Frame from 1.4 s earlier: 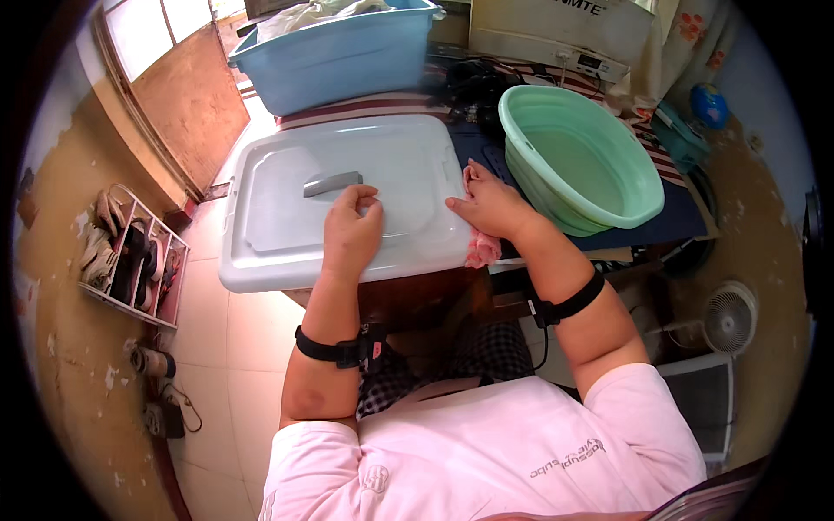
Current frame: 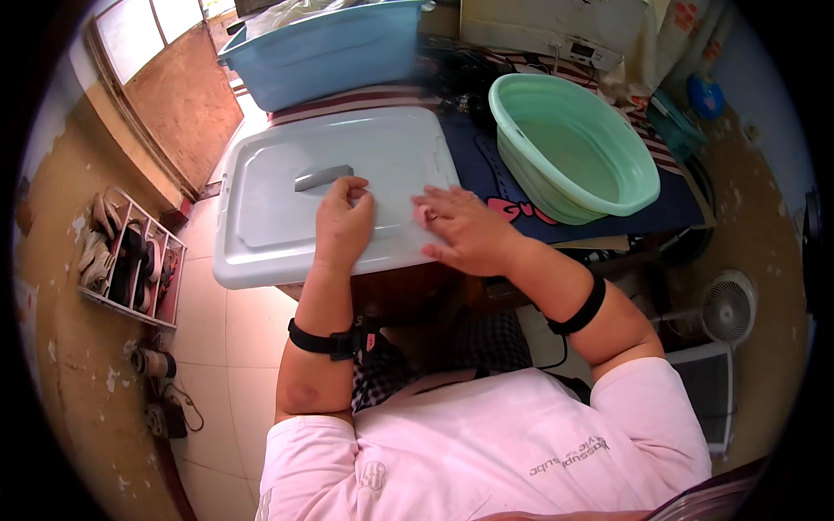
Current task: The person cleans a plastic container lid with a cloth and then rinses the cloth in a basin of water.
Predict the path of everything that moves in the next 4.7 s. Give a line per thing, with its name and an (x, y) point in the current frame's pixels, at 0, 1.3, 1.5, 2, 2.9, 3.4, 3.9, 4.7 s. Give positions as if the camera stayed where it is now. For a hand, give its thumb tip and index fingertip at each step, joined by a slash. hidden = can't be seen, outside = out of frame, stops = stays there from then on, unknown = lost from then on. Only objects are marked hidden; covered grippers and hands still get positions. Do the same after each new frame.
pink striped cloth: (427, 215) (415, 242) (444, 234) (442, 233) (418, 237) (408, 232) (457, 200) (443, 222)
right hand: (425, 246)/(421, 208) (434, 264)/(421, 246) (457, 256)/(447, 242) (450, 245)/(444, 240) (435, 244)/(432, 238) (423, 247)/(414, 231) (462, 221)/(458, 207) (451, 239)/(442, 224)

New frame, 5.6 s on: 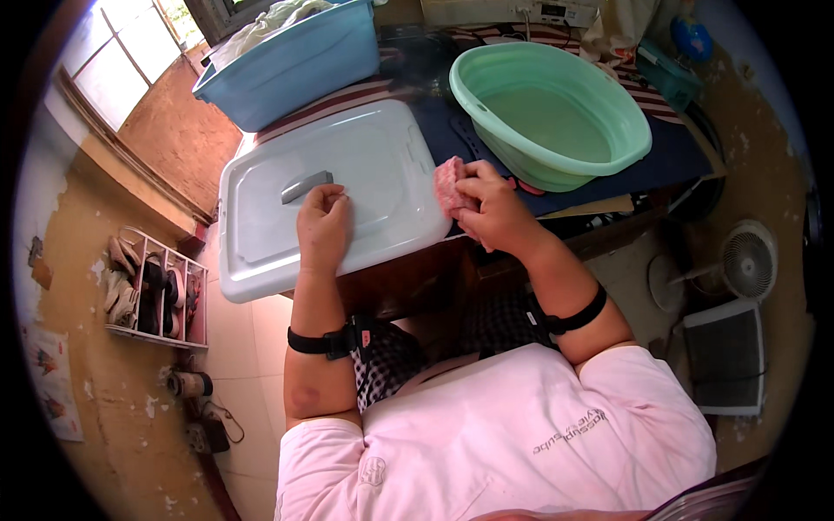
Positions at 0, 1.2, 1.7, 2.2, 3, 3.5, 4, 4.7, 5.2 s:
pink striped cloth: (452, 188) (436, 236) (470, 226) (450, 227) (460, 101) (570, 142) (545, 138) (569, 164) (564, 151)
left hand: (343, 193)/(343, 185) (346, 193)/(346, 187) (345, 194)/(346, 187) (347, 195)/(346, 188) (346, 192)/(344, 179) (508, 121)/(513, 95) (541, 155)/(526, 163) (543, 167)/(532, 172) (544, 144)/(522, 152)
right hand: (460, 205)/(454, 192) (429, 222)/(427, 208) (454, 170)/(464, 178) (434, 207)/(430, 188) (528, 75)/(523, 42) (578, 98)/(573, 91) (552, 156)/(546, 142) (573, 176)/(564, 170) (570, 164)/(553, 161)

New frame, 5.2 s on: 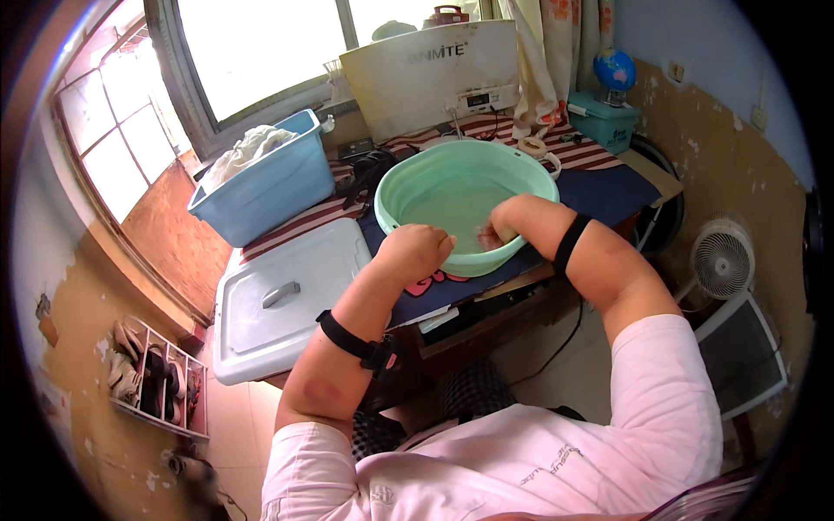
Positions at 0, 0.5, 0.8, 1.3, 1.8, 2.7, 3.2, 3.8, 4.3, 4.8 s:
pink striped cloth: (489, 236) (472, 238) (435, 181) (446, 181) (448, 164) (428, 187) (450, 218) (446, 232) (452, 229) (437, 171)
left hand: (448, 239)/(435, 249) (408, 195)/(428, 169) (431, 189)/(424, 161) (449, 177)/(450, 168) (426, 202)/(423, 188) (416, 197)/(414, 189) (420, 190)/(422, 183) (416, 202)/(413, 195) (427, 204)/(420, 189) (431, 170)/(415, 165)
right hand: (496, 246)/(484, 246) (484, 240)/(470, 243) (437, 173)/(422, 159) (429, 155)/(428, 170) (433, 163)/(433, 153) (432, 186)/(418, 181) (454, 216)/(447, 215) (449, 236)/(446, 240) (466, 214)/(460, 214) (422, 145)/(429, 163)

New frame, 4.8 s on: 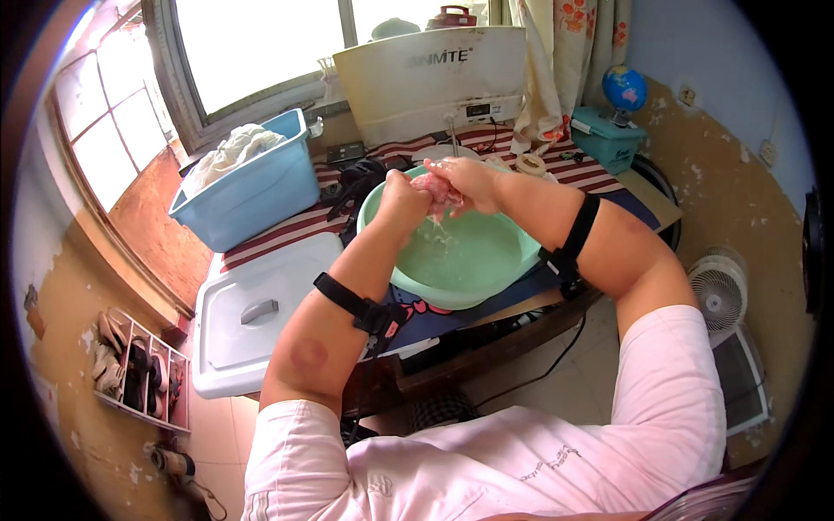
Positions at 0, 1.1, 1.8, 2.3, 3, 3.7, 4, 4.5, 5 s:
pink striped cloth: (435, 193) (442, 187) (450, 195) (447, 197) (461, 200) (317, 229) (308, 278) (296, 296) (306, 301)
left hand: (430, 188)/(413, 180) (422, 223)/(419, 203) (420, 227)/(420, 212) (419, 228)/(419, 214) (421, 230)/(426, 220) (322, 235)/(318, 214) (293, 266)/(297, 259) (268, 286)/(274, 272) (260, 277)/(270, 266)
right hand: (422, 162)/(427, 182) (430, 188)/(430, 188) (436, 193)/(455, 195) (436, 195)/(456, 200) (446, 190)/(467, 193) (316, 241)/(316, 224) (306, 268)/(309, 265) (314, 293)/(319, 283) (300, 260)/(302, 254)

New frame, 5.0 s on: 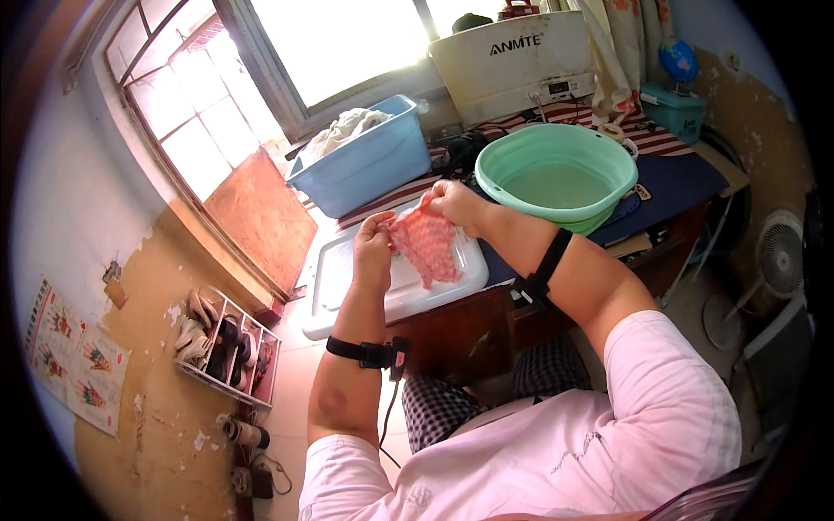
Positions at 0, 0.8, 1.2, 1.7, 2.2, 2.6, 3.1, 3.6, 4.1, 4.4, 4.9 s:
pink striped cloth: (425, 242) (453, 269) (455, 272) (458, 267) (462, 257) (464, 258) (465, 258) (464, 256) (461, 258) (462, 264) (461, 266)
left hand: (383, 219)/(393, 210) (417, 265)/(419, 253) (421, 273)/(423, 261) (416, 268)/(420, 262) stops
right hand: (420, 206)/(422, 201) (443, 278)/(445, 272) (445, 276)/(449, 262) (454, 273)/(453, 259) (459, 264)/(454, 250) (458, 265)/(455, 252) (464, 259)/(460, 249) (463, 259)/(456, 251) stops

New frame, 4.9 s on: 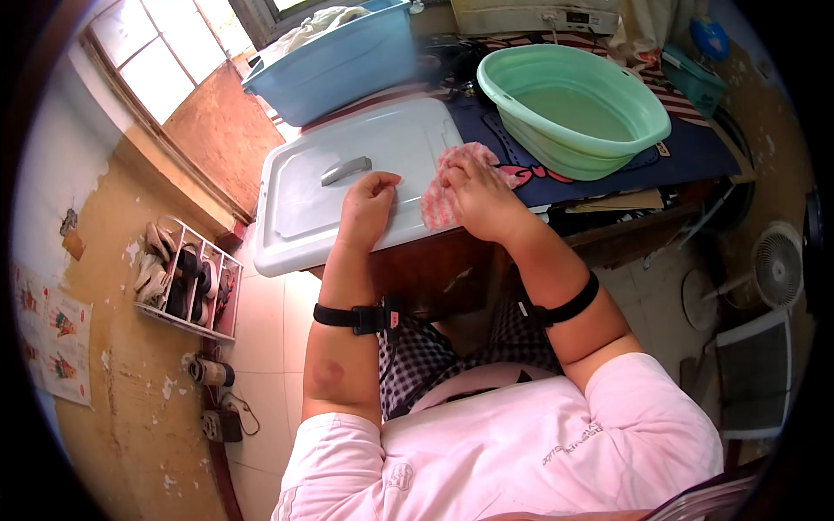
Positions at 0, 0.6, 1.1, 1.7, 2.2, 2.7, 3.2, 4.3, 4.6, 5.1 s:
pink striped cloth: (451, 186) (457, 177) (459, 170) (458, 168) (460, 169) (454, 162) (508, 180) (468, 190) (476, 200) (467, 187)
right hand: (455, 184)/(449, 175) (455, 181)/(449, 172) (458, 175)/(451, 164) (457, 172)/(451, 159) (457, 170)/(451, 156) (464, 149)/(460, 144) (508, 158)/(511, 149) (456, 185)/(459, 186) (458, 191)/(460, 192) (454, 180)/(457, 181)

